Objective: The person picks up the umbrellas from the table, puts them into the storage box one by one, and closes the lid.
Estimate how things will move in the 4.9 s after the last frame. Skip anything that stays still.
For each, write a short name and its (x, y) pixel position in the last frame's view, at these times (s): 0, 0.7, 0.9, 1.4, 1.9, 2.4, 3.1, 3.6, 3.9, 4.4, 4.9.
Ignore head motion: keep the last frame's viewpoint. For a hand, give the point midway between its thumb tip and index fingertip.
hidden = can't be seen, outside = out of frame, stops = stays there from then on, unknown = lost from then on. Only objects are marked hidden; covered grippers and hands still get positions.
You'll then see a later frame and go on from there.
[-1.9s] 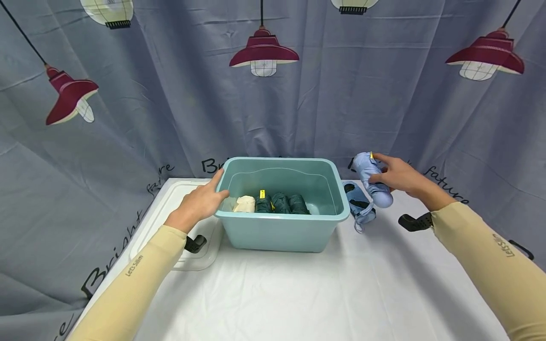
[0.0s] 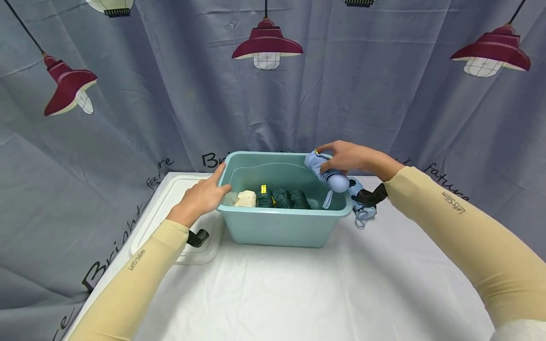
periwinkle folded umbrella with yellow tag: (326, 170) (316, 180) (316, 183) (316, 188) (314, 194) (315, 199) stops
right hand: (325, 161) (314, 175) (314, 181) (317, 188) (317, 192) (318, 198) (316, 204) (311, 194) (309, 188) (316, 181) (332, 164)

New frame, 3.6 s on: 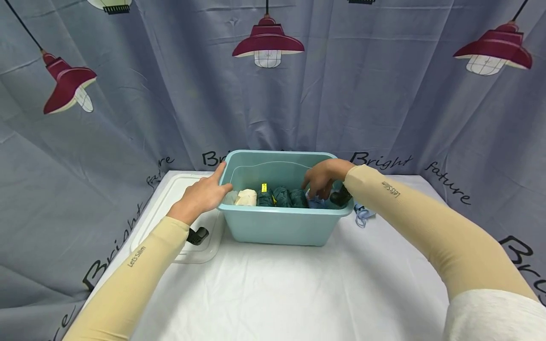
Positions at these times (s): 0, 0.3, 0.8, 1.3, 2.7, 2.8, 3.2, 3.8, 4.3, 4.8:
blue and black folded umbrella: (363, 208) (363, 208) (363, 208) (363, 208) (363, 208) (363, 208) (363, 208) (363, 208) (372, 199) (371, 198)
right hand: (312, 193) (310, 187) (317, 180) (333, 163) (370, 162) (369, 163) (369, 170) (368, 180) (366, 185) (364, 186)

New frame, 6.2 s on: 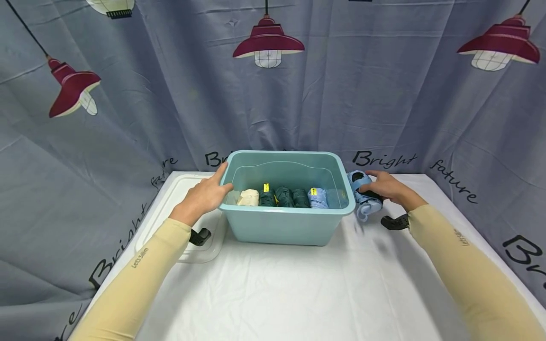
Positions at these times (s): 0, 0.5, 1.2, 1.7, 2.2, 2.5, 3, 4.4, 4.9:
blue and black folded umbrella: (365, 192) (365, 182) (362, 169) (341, 168) (321, 175) (312, 182) (300, 191) stops
right hand: (370, 180) (370, 170) (362, 155) (339, 155) (318, 162) (308, 168) (299, 187) (311, 173) (334, 174)

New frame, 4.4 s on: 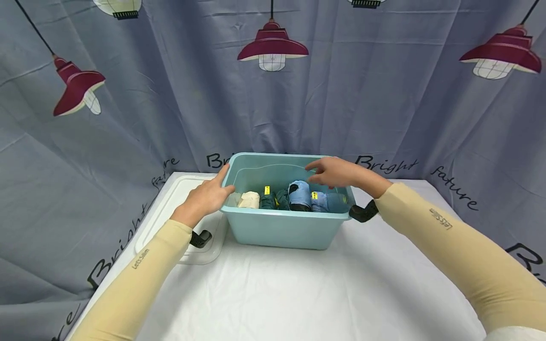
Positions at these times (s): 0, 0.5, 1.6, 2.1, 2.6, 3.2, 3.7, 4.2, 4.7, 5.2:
left hand: (237, 173) (237, 173) (239, 173) (216, 171) (203, 187) (198, 199) (201, 205) (203, 207) (202, 206) (197, 200)
right hand: (314, 176) (336, 178) (345, 180) stops

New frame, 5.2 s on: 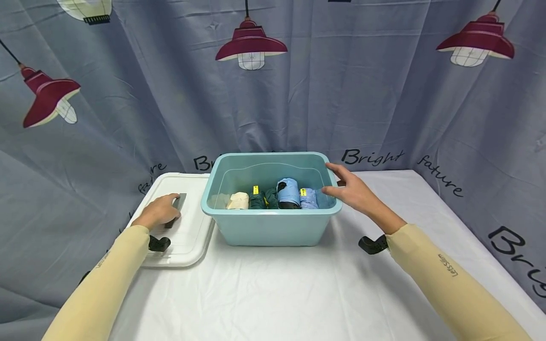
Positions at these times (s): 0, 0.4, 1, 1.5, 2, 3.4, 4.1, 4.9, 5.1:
white box lid with gray handle: (175, 211) (169, 202) (161, 183) (159, 168) (176, 160) (241, 168) (258, 176) stops
left hand: (185, 204) (179, 194) (172, 175) (170, 158) (188, 151) (250, 161) (266, 170) (253, 182) (242, 190)
right hand: (331, 175) (331, 175) (330, 175) (330, 175) (330, 175) (331, 175) (332, 174) (321, 170) (319, 175)

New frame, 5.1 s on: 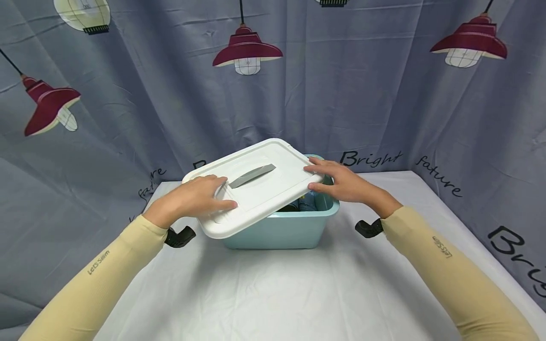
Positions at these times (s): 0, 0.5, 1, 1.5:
white box lid with gray handle: (253, 178) (257, 177) (262, 175) (266, 176)
right hand: (315, 177) (320, 183) (324, 191) (326, 201)

